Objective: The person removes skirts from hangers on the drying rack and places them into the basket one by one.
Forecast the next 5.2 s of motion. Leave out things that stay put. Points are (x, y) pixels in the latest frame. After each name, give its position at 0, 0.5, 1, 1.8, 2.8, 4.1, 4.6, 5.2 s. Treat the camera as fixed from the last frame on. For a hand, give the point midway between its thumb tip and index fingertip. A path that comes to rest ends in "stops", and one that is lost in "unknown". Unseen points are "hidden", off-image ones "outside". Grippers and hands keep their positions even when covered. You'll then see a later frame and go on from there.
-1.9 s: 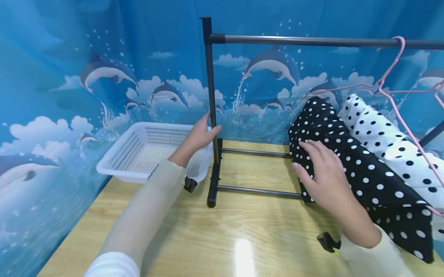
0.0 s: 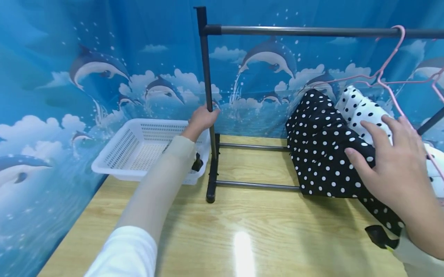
pink wire hanger: (379, 80) (379, 80) (379, 80) (379, 80) (378, 81) (373, 81) (371, 78) (367, 73)
black skirt with white polka dots: (336, 154) (336, 154) (336, 154) (336, 154) (341, 157) (334, 156) (330, 156) (321, 150)
left hand: (215, 106) (214, 114) stops
right hand: (360, 135) (389, 124) (407, 116) (400, 122) (407, 136) (398, 134) (394, 132) (390, 136)

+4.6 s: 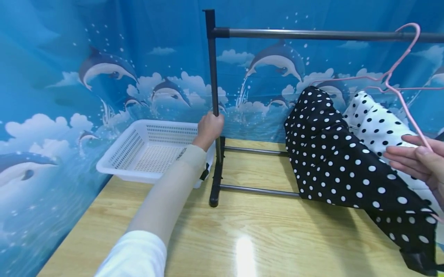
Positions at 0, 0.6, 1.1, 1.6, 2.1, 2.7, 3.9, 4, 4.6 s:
pink wire hanger: (386, 83) (382, 77) (374, 75) (359, 74) (340, 77) (334, 84) (323, 87) stops
black skirt with white polka dots: (345, 165) (339, 160) (328, 157) (310, 155) (296, 156) (292, 157) (287, 159) stops
right hand: (410, 140) (405, 144) (393, 143) (376, 148) (357, 151) (347, 151) (335, 155) stops

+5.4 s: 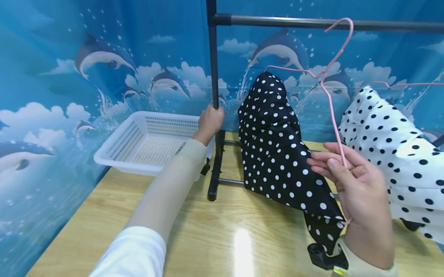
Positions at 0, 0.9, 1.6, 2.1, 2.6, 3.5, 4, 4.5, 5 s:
left hand: (221, 111) (216, 100) (216, 97) (226, 107) (236, 117) (243, 127) (245, 133) (246, 139) (245, 143)
right hand: (326, 150) (331, 152) (336, 152) stops

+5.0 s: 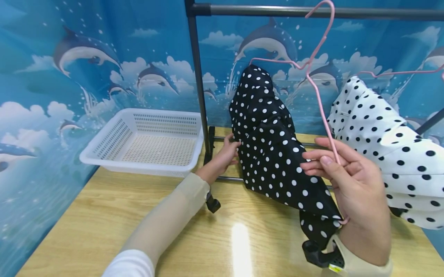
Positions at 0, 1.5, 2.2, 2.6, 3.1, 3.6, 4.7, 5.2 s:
pink wire hanger: (307, 74) (312, 74) (309, 75) (312, 74) stops

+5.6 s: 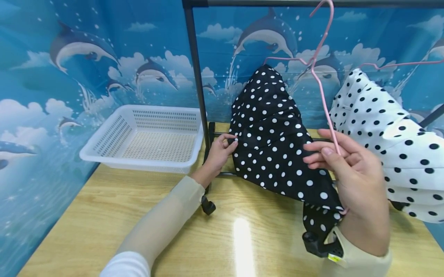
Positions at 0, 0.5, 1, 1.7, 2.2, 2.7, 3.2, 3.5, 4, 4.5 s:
pink wire hanger: (312, 68) (309, 69) (315, 65) (314, 66) (312, 67) (310, 67) (306, 69) stops
right hand: (322, 137) (320, 137) (321, 136) (319, 135) (318, 136) (318, 136) (314, 136) (312, 136) (314, 136) (317, 133)

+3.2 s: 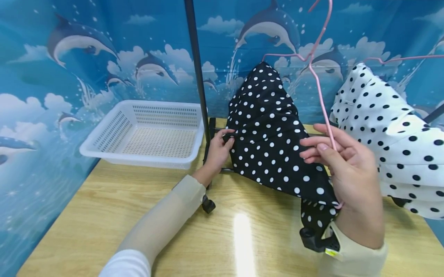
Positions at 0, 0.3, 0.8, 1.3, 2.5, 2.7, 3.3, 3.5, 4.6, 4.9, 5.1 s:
pink wire hanger: (309, 64) (307, 65) (307, 65) (310, 65) (317, 65) (318, 65) (320, 66) (321, 66) (328, 61) stops
left hand: (233, 134) (233, 135) (232, 134) (232, 134) (235, 136) (236, 137) (240, 142) (241, 145) (231, 147) stops
right hand: (317, 132) (315, 133) (317, 132) (320, 130) (326, 127) (325, 127) (324, 125) (325, 124) (334, 127) stops

